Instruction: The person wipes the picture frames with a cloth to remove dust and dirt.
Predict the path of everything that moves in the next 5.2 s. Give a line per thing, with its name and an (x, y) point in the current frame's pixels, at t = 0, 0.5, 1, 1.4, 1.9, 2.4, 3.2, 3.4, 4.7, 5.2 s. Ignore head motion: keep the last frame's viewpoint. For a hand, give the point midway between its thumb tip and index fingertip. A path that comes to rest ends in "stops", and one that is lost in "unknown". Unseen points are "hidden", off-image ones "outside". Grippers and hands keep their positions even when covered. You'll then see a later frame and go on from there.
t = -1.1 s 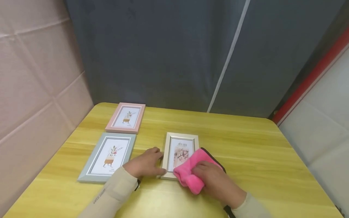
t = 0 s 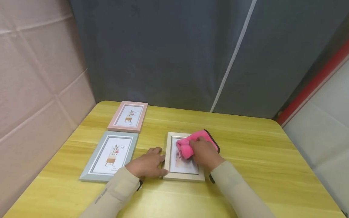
pink cloth with dark trim: (195, 143) (194, 148) (198, 167) (197, 164) (195, 146) (193, 144) (194, 164) (193, 158) (195, 166) (194, 161)
right hand: (192, 153) (194, 156) (199, 179) (196, 176) (194, 157) (194, 154) (196, 176) (196, 170) (197, 179) (194, 174)

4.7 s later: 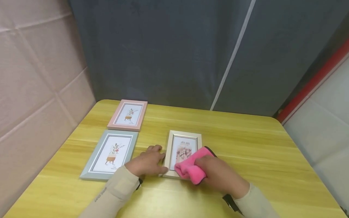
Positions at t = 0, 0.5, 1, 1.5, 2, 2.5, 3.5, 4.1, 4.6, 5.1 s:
pink cloth with dark trim: (195, 164) (194, 160) (191, 144) (193, 137) (208, 137) (206, 136) (194, 137) (188, 139) (180, 141) (198, 136)
right hand: (197, 177) (194, 173) (193, 154) (196, 143) (204, 142) (201, 144) (193, 146) (184, 149) (178, 150) (198, 141)

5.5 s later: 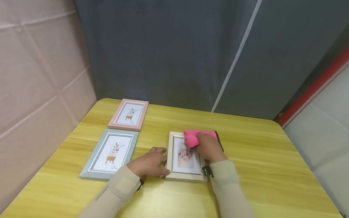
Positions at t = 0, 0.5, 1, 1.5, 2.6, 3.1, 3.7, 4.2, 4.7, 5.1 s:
pink cloth with dark trim: (200, 137) (186, 140) (182, 142) (177, 157) (179, 148) (180, 141) (177, 158) (178, 158) (180, 143) (179, 146)
right hand: (196, 144) (184, 148) (182, 149) (177, 169) (176, 159) (175, 149) (178, 168) (175, 169) (174, 150) (178, 154)

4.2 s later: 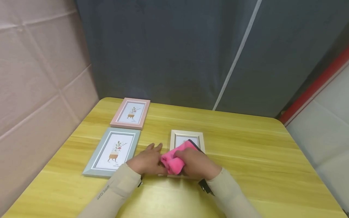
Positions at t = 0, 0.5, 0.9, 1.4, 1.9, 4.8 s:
pink cloth with dark trim: (179, 156) (181, 141) (180, 144) (180, 166) (188, 166) (247, 147)
left hand: (169, 170) (170, 166) (169, 164) (169, 155) (171, 155) (174, 166)
right hand: (176, 167) (175, 149) (180, 152) (182, 175) (193, 178) (245, 155)

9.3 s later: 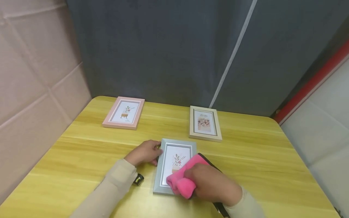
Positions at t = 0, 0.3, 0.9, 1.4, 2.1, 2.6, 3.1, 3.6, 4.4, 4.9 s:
pink cloth with dark trim: (189, 176) (189, 174) (189, 153) (188, 152) (186, 176) (187, 151) (189, 155) (188, 179) (187, 151) (188, 168)
right hand: (192, 189) (188, 188) (188, 166) (187, 164) (190, 189) (187, 164) (190, 168) (191, 193) (188, 163) (193, 179)

